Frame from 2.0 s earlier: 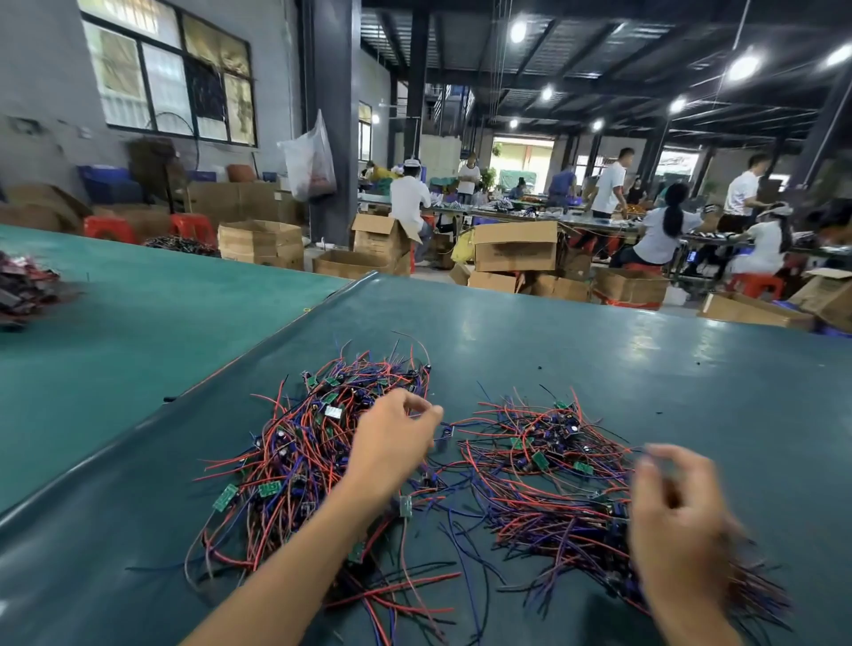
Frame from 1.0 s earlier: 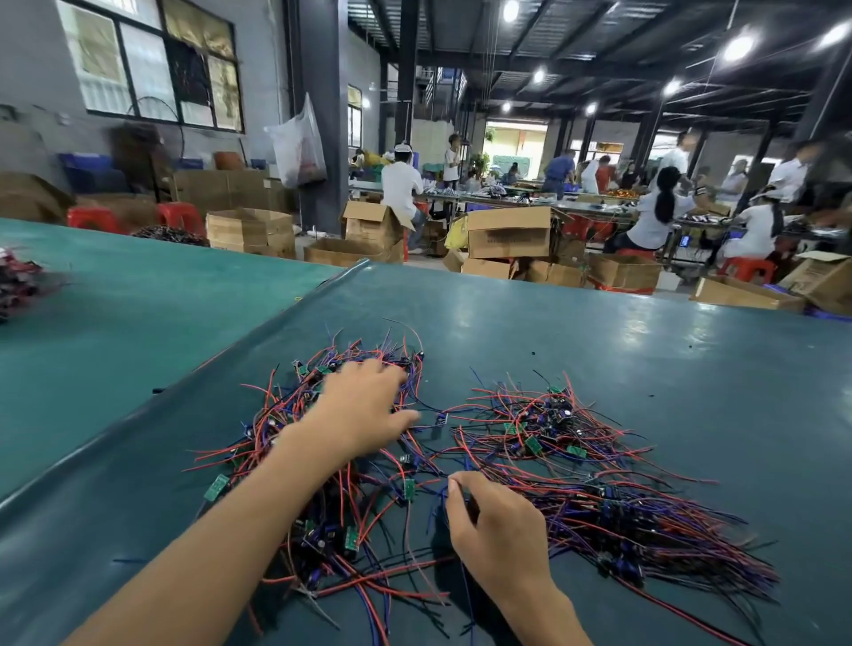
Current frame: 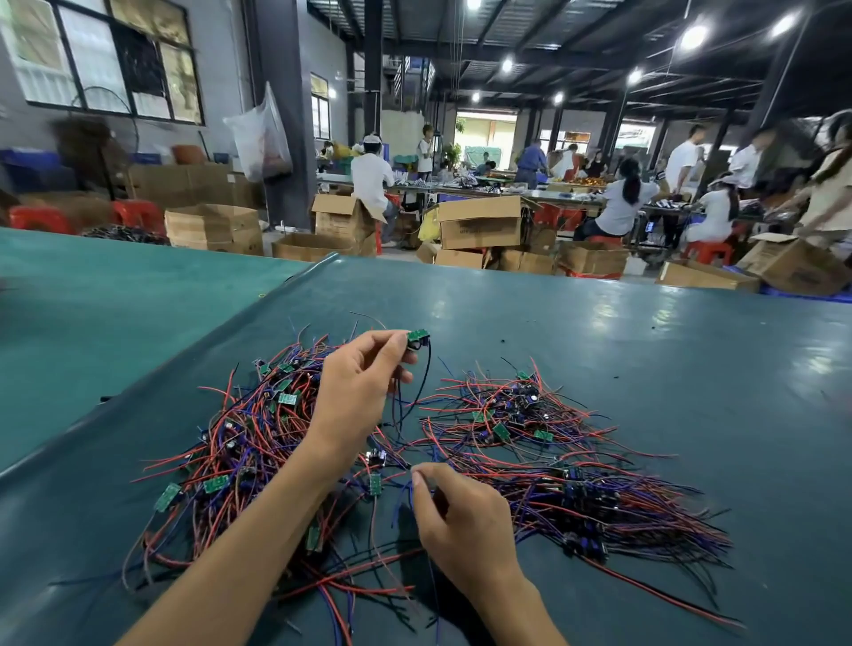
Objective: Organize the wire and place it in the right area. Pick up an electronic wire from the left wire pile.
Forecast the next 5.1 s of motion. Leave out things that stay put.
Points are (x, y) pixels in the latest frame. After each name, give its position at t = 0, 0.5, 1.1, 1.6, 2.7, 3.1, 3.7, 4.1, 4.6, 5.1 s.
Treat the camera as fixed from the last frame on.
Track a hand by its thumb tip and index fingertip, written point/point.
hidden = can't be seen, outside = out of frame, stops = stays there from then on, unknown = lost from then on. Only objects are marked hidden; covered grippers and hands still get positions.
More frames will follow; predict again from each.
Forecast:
small circuit board with wires: (417, 340) (428, 416) (440, 452) (505, 398) hidden hidden hidden hidden hidden hidden
small circuit board with wires: hidden hidden hidden hidden (396, 449) (378, 349) (367, 342) (408, 408) (440, 454) (435, 467)
left hand: (401, 340)/(414, 348) (416, 433)/(423, 430) (427, 470)/(434, 484) (378, 466)/(385, 484) (397, 434)/(385, 435) (376, 347)/(371, 338) (371, 358)/(374, 342) (412, 422)/(415, 400) (439, 464)/(440, 454) (438, 473)/(438, 473)
right hand: (416, 480)/(413, 478) (431, 456)/(452, 406) (447, 441)/(439, 450) (498, 393)/(500, 401) (427, 468)/(414, 454) (437, 467)/(425, 449) (403, 475)/(397, 467) (426, 448)/(422, 423) (448, 430)/(438, 452) (431, 452)/(415, 456)

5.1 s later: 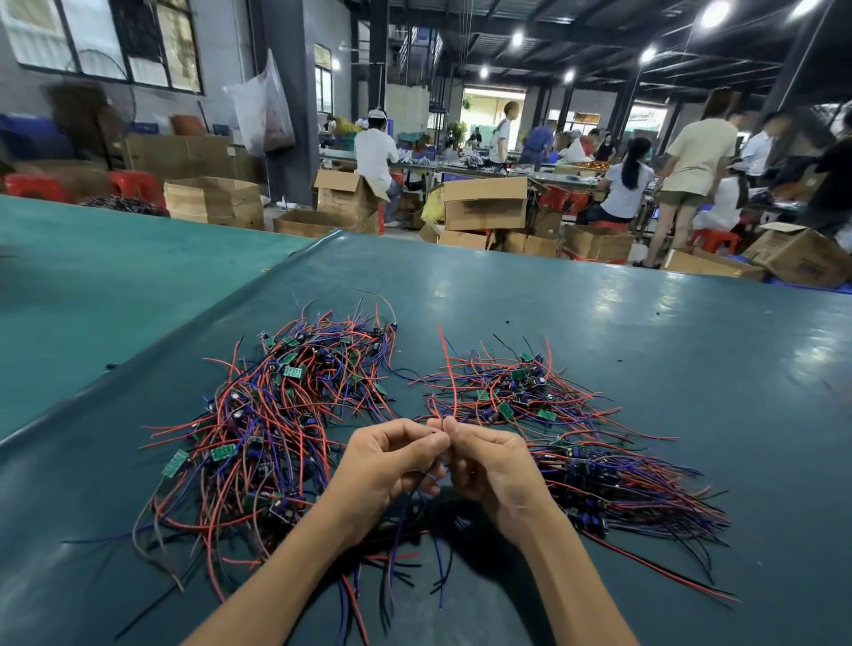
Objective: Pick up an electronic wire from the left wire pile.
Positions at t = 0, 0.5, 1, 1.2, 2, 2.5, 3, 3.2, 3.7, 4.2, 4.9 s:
small circuit board with wires: (443, 440) (450, 455) (450, 453) (450, 453) (449, 451) (447, 442) (419, 424) (423, 424) (399, 417) (393, 411) (396, 396)
left hand: (447, 445)/(445, 446) (459, 462)/(445, 466) (454, 461)/(444, 463) (455, 464)/(443, 467) (451, 456)/(444, 465) (450, 448)/(447, 457) (415, 407)/(416, 422) (419, 408)/(416, 433) (394, 399)/(396, 424) (390, 393)/(394, 412) (391, 398)/(417, 389)
right hand: (440, 425)/(423, 429) (465, 410)/(462, 425) (493, 374)/(488, 384) (507, 362)/(502, 371) (499, 364)/(499, 372) (512, 345)/(507, 353) (407, 447)/(401, 470) (413, 441)/(403, 469) (410, 493)/(397, 526) (428, 509)/(439, 576) (475, 514)/(453, 569)

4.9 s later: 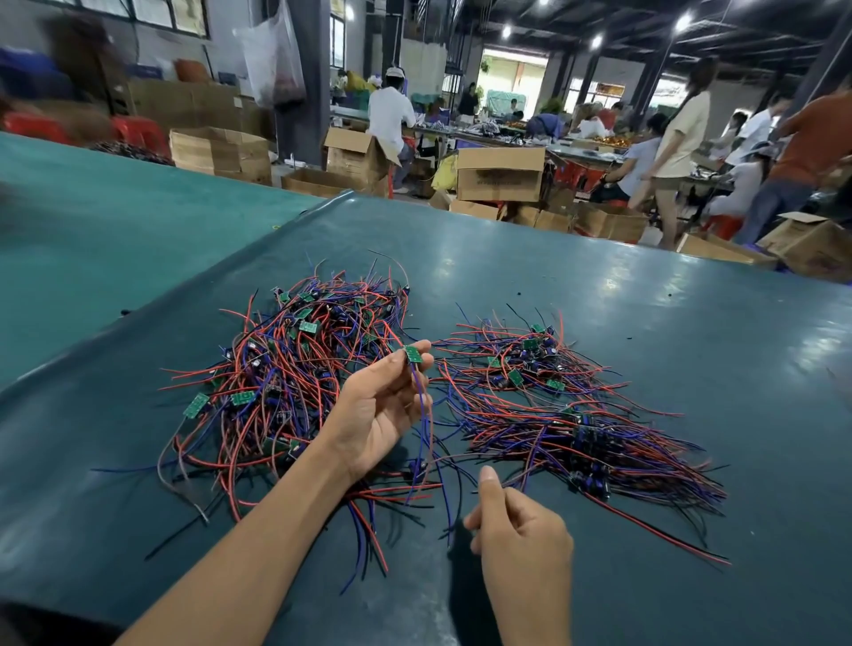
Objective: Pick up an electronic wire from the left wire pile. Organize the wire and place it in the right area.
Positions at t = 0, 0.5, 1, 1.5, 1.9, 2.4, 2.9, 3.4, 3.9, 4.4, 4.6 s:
small circuit board with wires: (413, 354) (409, 361) (439, 374) (455, 390) (465, 390) (580, 431) hidden hidden hidden hidden hidden
left hand: (408, 355)/(433, 349) (412, 352)/(413, 361) (448, 383)/(443, 365) (456, 397)/(448, 377) (457, 390)/(458, 378) (473, 373)/(473, 369) (462, 378)/(445, 361) (323, 359)/(317, 355) (296, 319)/(287, 311) (317, 327)/(295, 329) (302, 341)/(287, 336)
right hand: (486, 469)/(462, 517) (486, 461)/(473, 519) (481, 407)/(487, 412) (469, 408)/(461, 398) (488, 411)/(487, 426) (590, 418)/(603, 438) (668, 405)/(683, 387) (593, 426)/(592, 402) (516, 437)/(509, 415) (502, 459)/(488, 455) (504, 461)/(491, 456)

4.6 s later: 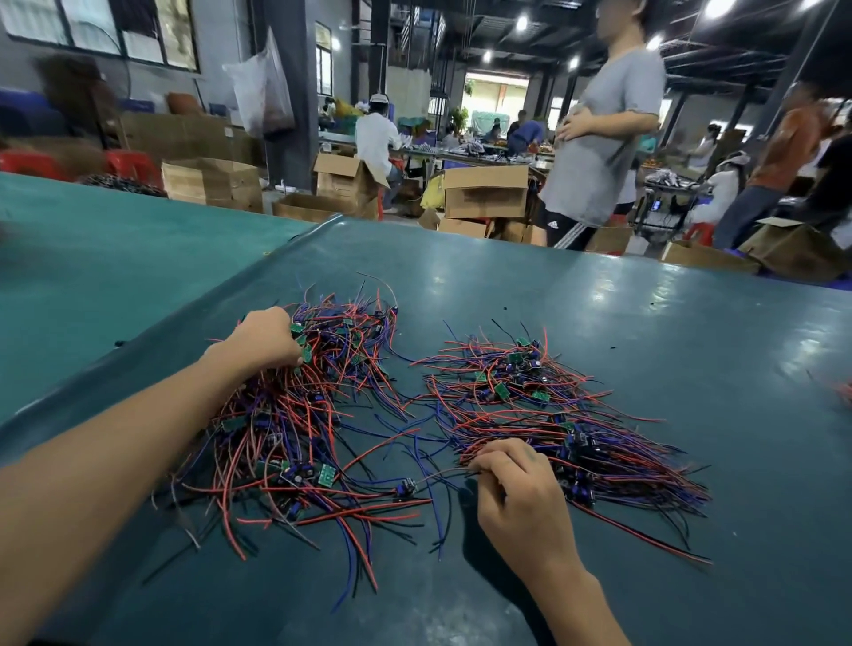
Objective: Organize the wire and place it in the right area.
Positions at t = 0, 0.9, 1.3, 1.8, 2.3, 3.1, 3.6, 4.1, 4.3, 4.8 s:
small circuit board with wires: (297, 329) (418, 318) (492, 459) (469, 443) (455, 440) (461, 460) (475, 468) (442, 423) (443, 386) (420, 387)
left hand: (292, 365)/(278, 360) (422, 342)/(421, 270) (490, 478)/(491, 426) (466, 427)/(475, 443) (462, 436)/(473, 448) (472, 461)/(472, 471) (483, 475)/(470, 490) (453, 415)/(465, 434) (449, 375)/(463, 387) (428, 368)/(435, 384)
right hand: (490, 474)/(477, 469) (481, 473)/(471, 463) (508, 438)/(488, 446) (466, 420)/(458, 429) (458, 421)/(445, 429) (477, 374)/(473, 385) (500, 339)/(495, 353) (529, 336)/(518, 356) (463, 407)/(446, 425) (422, 433)/(406, 457)

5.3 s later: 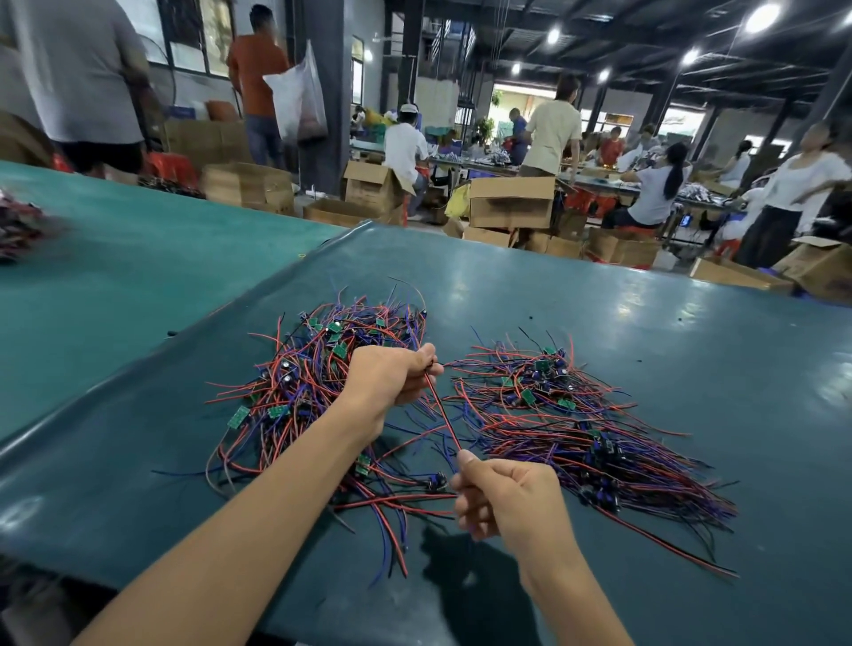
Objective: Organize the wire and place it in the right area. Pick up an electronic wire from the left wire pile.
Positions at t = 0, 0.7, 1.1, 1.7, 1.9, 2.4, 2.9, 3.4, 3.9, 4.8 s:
small circuit board with wires: (427, 365) (448, 368) (499, 399) (607, 423) (604, 441) hidden hidden hidden hidden hidden
small circuit board with wires: hidden hidden hidden hidden (363, 465) (367, 466) (400, 417) (440, 358) (482, 400) (553, 369)
left hand: (432, 348)/(436, 360) (450, 368)/(445, 365) (499, 397)/(511, 404) (404, 353)/(404, 354) (401, 392)/(398, 395) (372, 469)/(372, 449) (346, 351)/(362, 320) (439, 351)/(447, 352) (479, 394)/(486, 379) (490, 469)/(493, 470)
right hand: (459, 453)/(451, 492) (550, 439)/(527, 491) (492, 411)/(484, 405) (613, 385)/(613, 400) (607, 412)/(610, 443) (598, 409)/(605, 416) (526, 467)/(519, 461) (528, 469)/(521, 461) (530, 449)/(523, 439) (551, 372)/(560, 373)

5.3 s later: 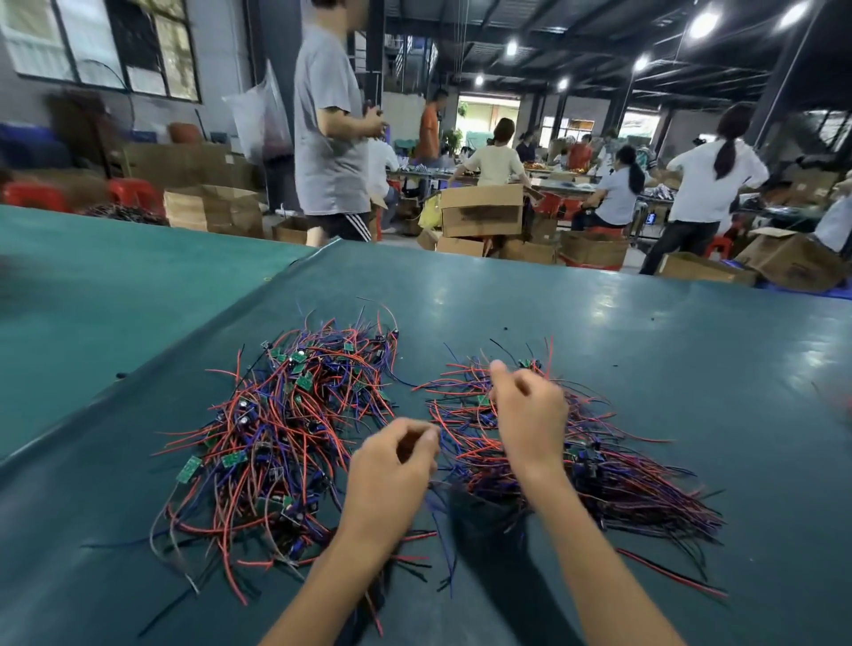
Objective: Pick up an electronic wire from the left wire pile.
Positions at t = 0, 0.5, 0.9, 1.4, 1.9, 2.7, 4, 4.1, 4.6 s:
small circuit board with wires: hidden hidden hidden (315, 342) (380, 345) (438, 456) (435, 471) stops
left hand: (430, 434)/(441, 439) (315, 414)/(314, 413) (315, 431)/(323, 426) (310, 352)/(312, 308) (372, 347)/(378, 300) (429, 475)/(425, 394) (448, 458)/(448, 483) (448, 466)/(450, 486) (446, 465)/(442, 483)
right hand: (494, 365)/(496, 406) (407, 488)/(436, 523) (407, 487)/(438, 522) (406, 490)/(443, 527) (412, 481)/(445, 520) (454, 426)/(424, 432) (434, 459)/(428, 464) (430, 457)/(424, 465) (442, 423)/(450, 439)

